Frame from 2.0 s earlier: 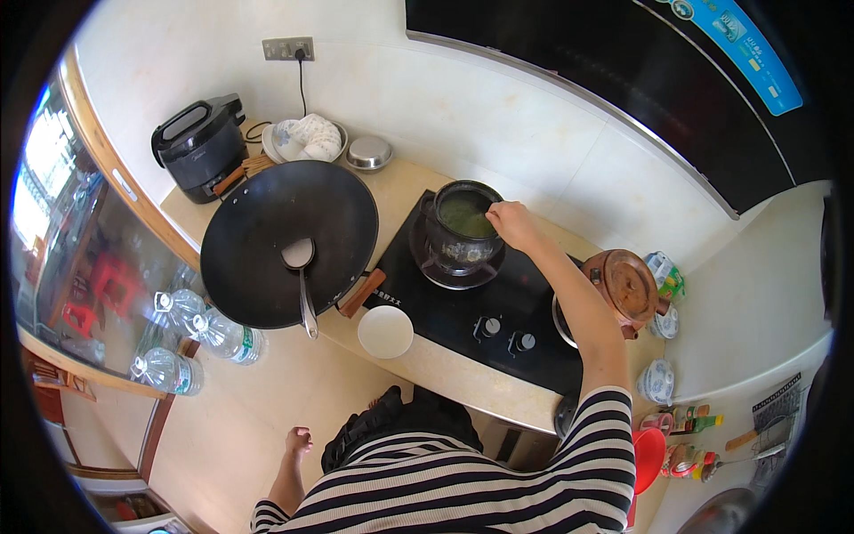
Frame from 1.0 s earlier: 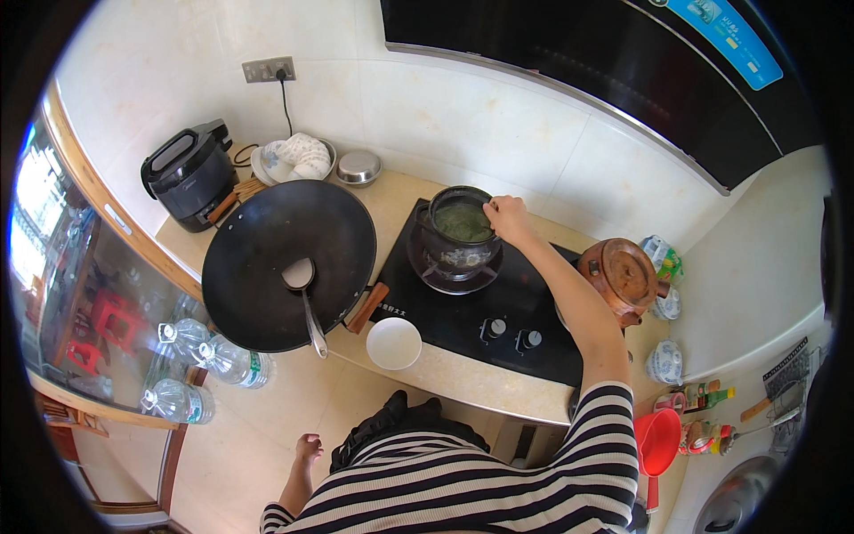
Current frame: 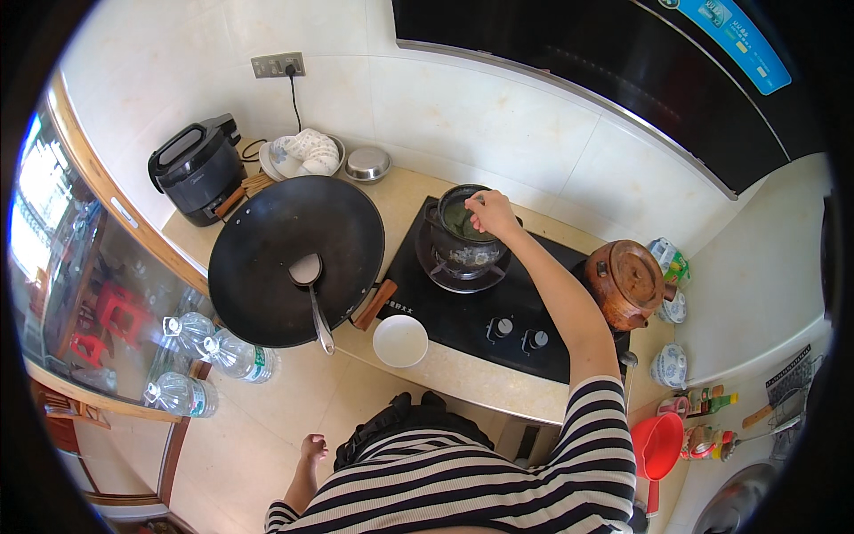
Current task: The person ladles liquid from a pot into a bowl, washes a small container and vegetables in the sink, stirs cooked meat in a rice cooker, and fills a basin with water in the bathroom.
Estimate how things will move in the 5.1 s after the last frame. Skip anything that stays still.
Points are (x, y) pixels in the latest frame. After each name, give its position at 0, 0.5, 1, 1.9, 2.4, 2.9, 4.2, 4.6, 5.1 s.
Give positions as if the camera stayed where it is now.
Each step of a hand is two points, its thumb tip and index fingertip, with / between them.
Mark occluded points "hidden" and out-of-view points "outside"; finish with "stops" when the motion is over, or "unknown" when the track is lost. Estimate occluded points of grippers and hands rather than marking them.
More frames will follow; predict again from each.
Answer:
small metal spoon: (466, 220) (496, 224) (486, 224) (498, 224) (482, 215) (488, 220) (424, 358) stops
left hand: (322, 442)/(324, 437) (325, 447)/(326, 441) (323, 447)/(324, 441) (322, 444)/(324, 438) (323, 441)/(325, 435) (318, 430)/(321, 425) (315, 399)/(320, 398) (377, 409)/(382, 408) outside
right hand: (468, 203)/(470, 210) (506, 210)/(505, 213) (523, 217)/(516, 218) (504, 221)/(505, 219) (503, 237)/(501, 228) (507, 243)/(508, 238) (434, 358)/(439, 352) (477, 493)/(476, 487) outside

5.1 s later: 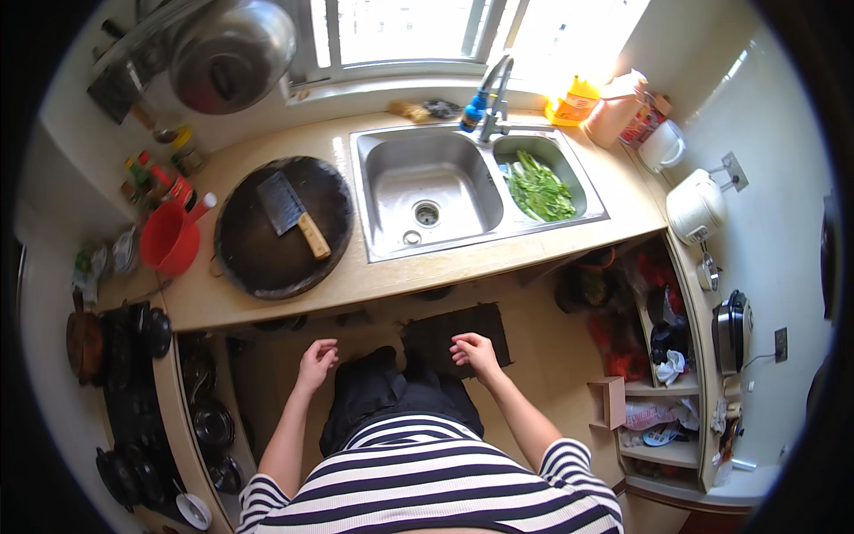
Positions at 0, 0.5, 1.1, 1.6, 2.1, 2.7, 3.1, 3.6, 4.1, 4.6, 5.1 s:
left hand: (333, 351)/(335, 344) (422, 254)/(427, 250) (429, 216)/(428, 214) (439, 184)/(437, 184) (437, 162)/(434, 165) (429, 154)/(431, 148) (436, 158)/(439, 155) (431, 165)/(432, 166) (414, 225)/(414, 221) (419, 232)/(412, 233) (417, 225)/(418, 221)
right hand: (458, 342)/(453, 341) (512, 307)/(508, 305) (533, 189)/(532, 185) (504, 125)/(497, 113) (438, 161)/(430, 168) (432, 149)/(422, 150) (432, 159)/(428, 156) (476, 148)/(473, 146) (511, 134)/(510, 119) (539, 195)/(531, 181) (527, 204)/(519, 191)

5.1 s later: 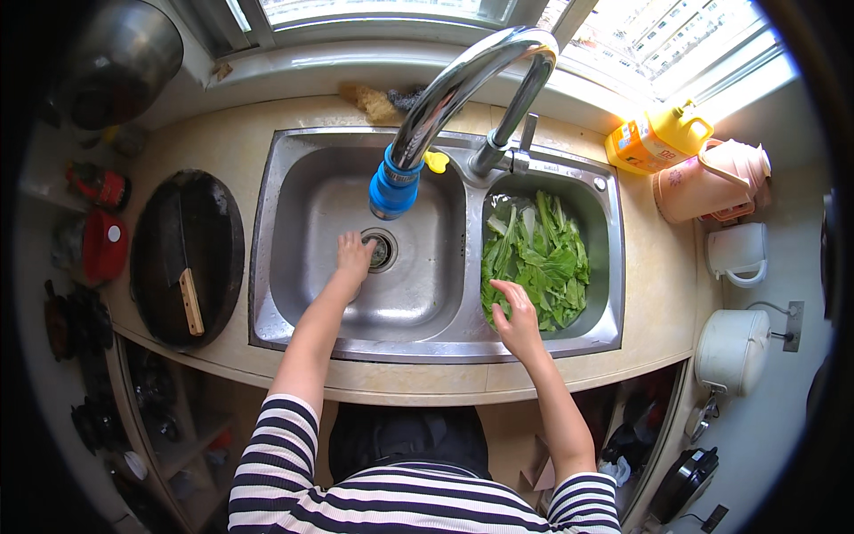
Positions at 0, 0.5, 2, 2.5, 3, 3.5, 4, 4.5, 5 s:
metal sink strainer basket: (378, 250) (378, 253) (364, 257) (373, 245) (388, 262) (550, 333) (638, 388) (625, 381) (615, 375)
left hand: (366, 253)/(370, 246) (363, 255)/(370, 250) (334, 294)/(351, 266) (312, 313)/(306, 282) (319, 317)/(317, 290) (372, 305)/(380, 278) (354, 297)/(357, 273) (309, 365)/(306, 341) (400, 356)/(404, 333)
right hand: (499, 308)/(496, 284) (388, 277)/(395, 240) (368, 276)/(376, 235) (376, 264)/(392, 221) (381, 280)/(401, 241) (506, 339)/(550, 308) (621, 385)/(642, 386) (593, 351)/(607, 356) (604, 373)/(615, 376)

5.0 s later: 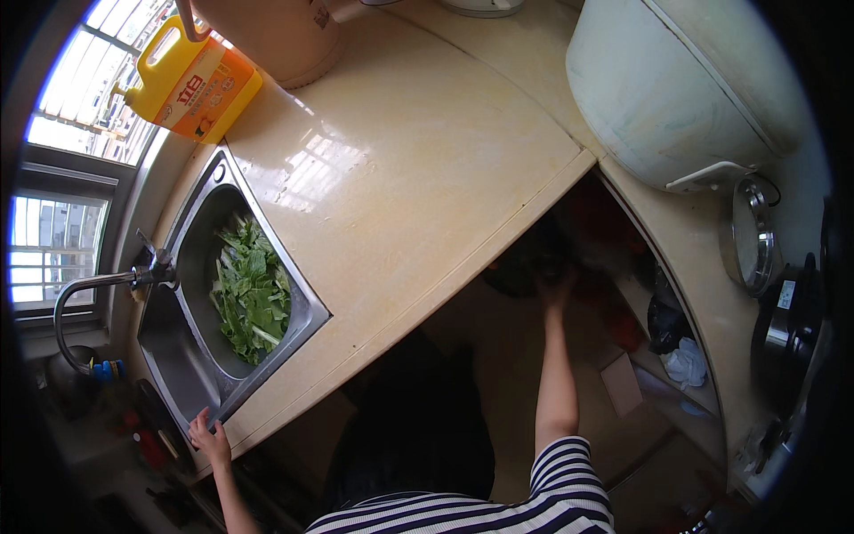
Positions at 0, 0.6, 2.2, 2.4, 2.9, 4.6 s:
metal sink strainer basket: (550, 267) (264, 382) hidden (224, 346) stops
left hand: (216, 424)/(204, 410) (224, 433)/(211, 421) (201, 325)/(201, 321) (188, 325)/(191, 315) (171, 346)/(174, 337) (227, 407)/(214, 388)
right hand: (537, 273)/(564, 259) (229, 430)/(215, 386) (165, 370)/(167, 371) (165, 349)/(168, 344) (177, 338)/(185, 335) (287, 451)/(298, 434)

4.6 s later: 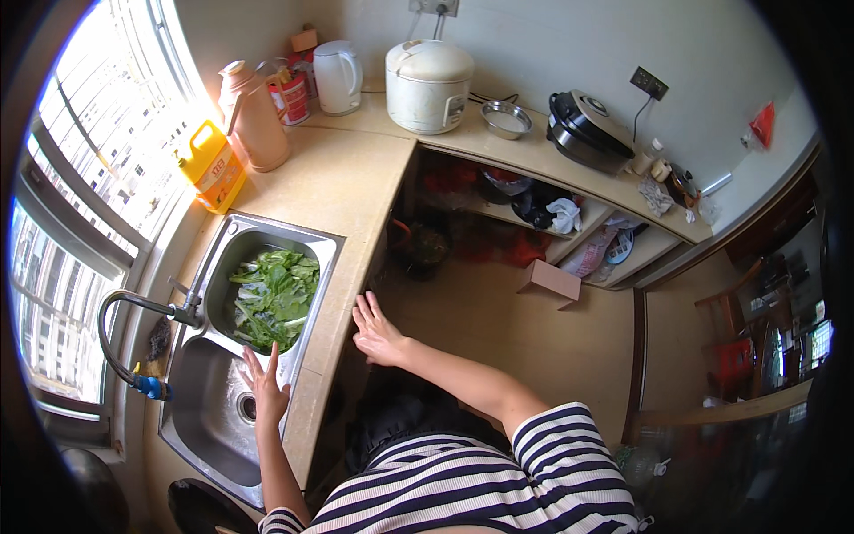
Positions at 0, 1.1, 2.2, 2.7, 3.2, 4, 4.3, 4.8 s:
left hand: (284, 383)/(274, 347) (508, 320)/(508, 317) (525, 524)/(516, 524) outside outside unknown
right hand: (354, 356)/(355, 341) (629, 413)/(629, 411) (526, 331)/(523, 331) (465, 407)/(459, 401) (360, 483)/(356, 477) (293, 477)/(292, 473) (310, 482)/(309, 479) (307, 494)/(306, 489)

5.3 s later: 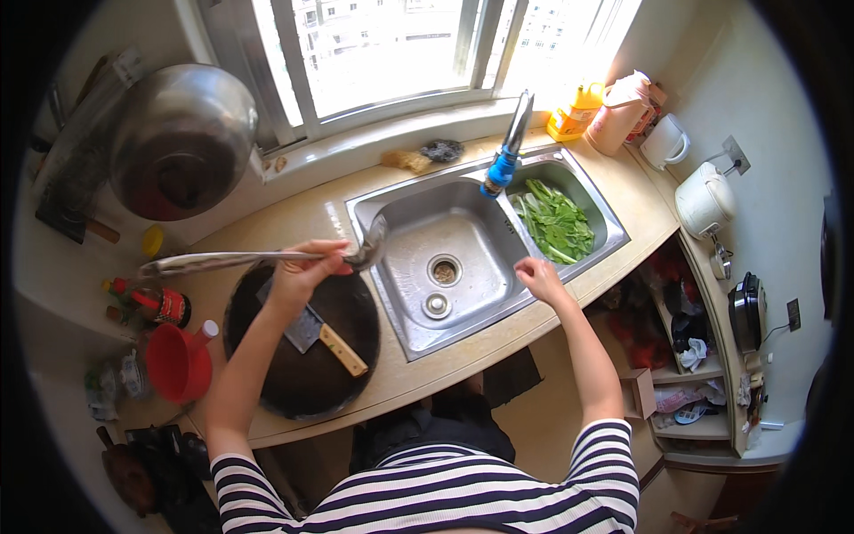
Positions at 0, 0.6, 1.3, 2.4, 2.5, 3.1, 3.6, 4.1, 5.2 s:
long steel ladle: (280, 256) (434, 242) (408, 253) (457, 234) (424, 241) (428, 241) (436, 263) (530, 208) (624, 171)
left hand: (338, 259)/(344, 244) (455, 242)/(463, 243) (435, 237)/(441, 236) (392, 224)/(407, 219) (438, 229)/(452, 229) (473, 249)/(472, 247) (479, 261)/(479, 259) (558, 202)/(554, 201) (632, 172)/(629, 172)
right hand: (519, 271)/(519, 268) (507, 159)/(499, 138) (447, 225)/(440, 234) (495, 224)/(497, 212) (463, 229)/(463, 215) (504, 151)/(514, 135) (519, 236)/(509, 228) (636, 282)/(633, 276) (711, 181)/(716, 181)

